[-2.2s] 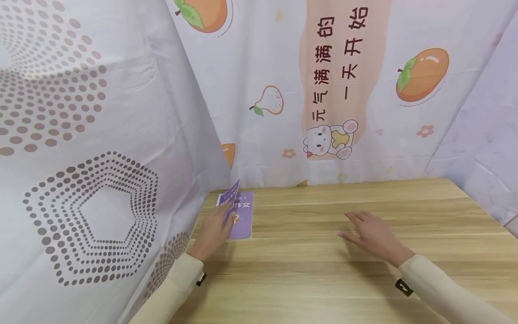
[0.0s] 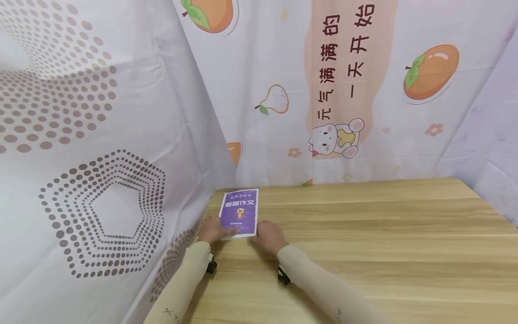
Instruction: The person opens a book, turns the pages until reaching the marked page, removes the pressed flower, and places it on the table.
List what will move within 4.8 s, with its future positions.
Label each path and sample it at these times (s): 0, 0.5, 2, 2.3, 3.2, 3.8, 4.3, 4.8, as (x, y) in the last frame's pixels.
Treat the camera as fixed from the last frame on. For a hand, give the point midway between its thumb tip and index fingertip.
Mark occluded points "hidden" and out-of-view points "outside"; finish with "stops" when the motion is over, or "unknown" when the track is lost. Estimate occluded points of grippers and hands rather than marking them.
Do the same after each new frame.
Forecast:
purple paperback book: (239, 213) (238, 213) (262, 225) (270, 230) (292, 239) stops
left hand: (226, 232) (219, 231) (243, 243) (252, 248) (273, 258) (293, 267) (286, 252) (266, 233)
right hand: (250, 240) (251, 240) (281, 255) (291, 261) (317, 277) (317, 268) (313, 258) (314, 272)

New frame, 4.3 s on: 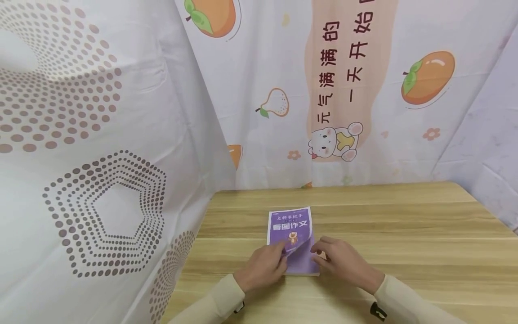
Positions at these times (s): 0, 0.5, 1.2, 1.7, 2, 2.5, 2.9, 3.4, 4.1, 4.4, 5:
purple paperback book: (291, 239) (288, 241) (275, 239) stops
left hand: (286, 253) (266, 234) (264, 255) (276, 269) (276, 266) (266, 248) (255, 237) (266, 254) (278, 272) (276, 270) (265, 236)
right hand: (312, 260) (313, 274) (313, 267) (310, 266) (306, 260) (305, 250) (309, 273) (310, 267) (308, 266) (304, 260) (308, 267)

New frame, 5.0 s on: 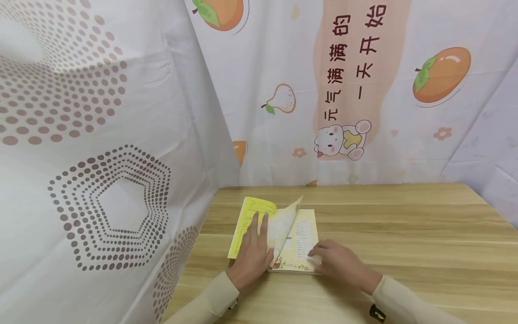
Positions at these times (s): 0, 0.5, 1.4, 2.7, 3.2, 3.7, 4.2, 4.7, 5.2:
left hand: (268, 234) (272, 256) (280, 273) (266, 251) (270, 258) (281, 271) (271, 253) (263, 242) (271, 257)
right hand: (311, 267) (315, 271) (312, 269) (314, 271) (317, 270) (314, 267) (311, 252) (315, 273) (313, 272)

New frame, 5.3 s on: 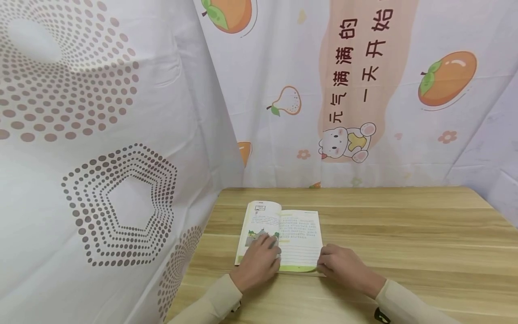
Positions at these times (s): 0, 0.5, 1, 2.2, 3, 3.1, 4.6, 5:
left hand: (278, 260) (286, 270) (280, 251) (273, 254) (286, 266) (286, 266) (273, 256) (284, 261)
right hand: (317, 272) (318, 270) (315, 252) (320, 270) (317, 268) (316, 267) (319, 271) (319, 270)

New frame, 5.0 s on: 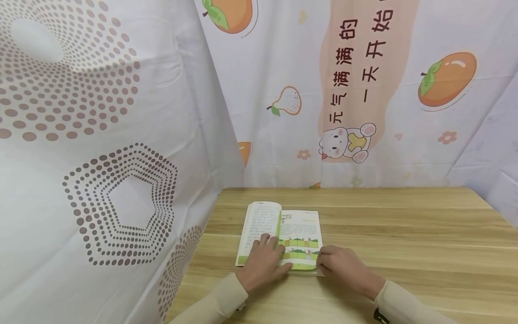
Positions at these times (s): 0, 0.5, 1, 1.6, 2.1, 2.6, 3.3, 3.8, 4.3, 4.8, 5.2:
left hand: (284, 260) (284, 259) (272, 235) (270, 252) (275, 257) (289, 266) (273, 232) (271, 246) (275, 256) (289, 266) (286, 259)
right hand: (319, 270) (315, 257) (317, 268) (320, 273) (320, 270) (317, 267) (315, 268) (319, 275) (319, 271) (317, 271) (313, 258)

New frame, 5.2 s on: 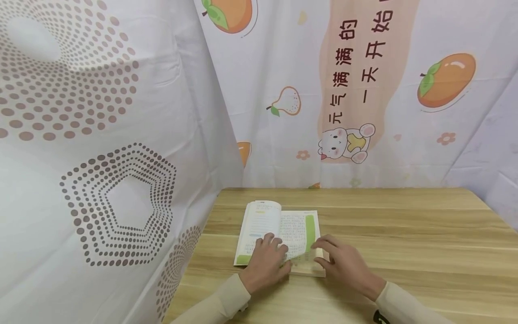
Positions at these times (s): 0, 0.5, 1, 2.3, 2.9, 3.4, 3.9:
left hand: (285, 259) (272, 235) (272, 248) (286, 270) (274, 236) (270, 251) (275, 258)
right hand: (313, 258) (315, 267) (318, 274) (314, 265) (316, 268) (318, 275) (321, 272)

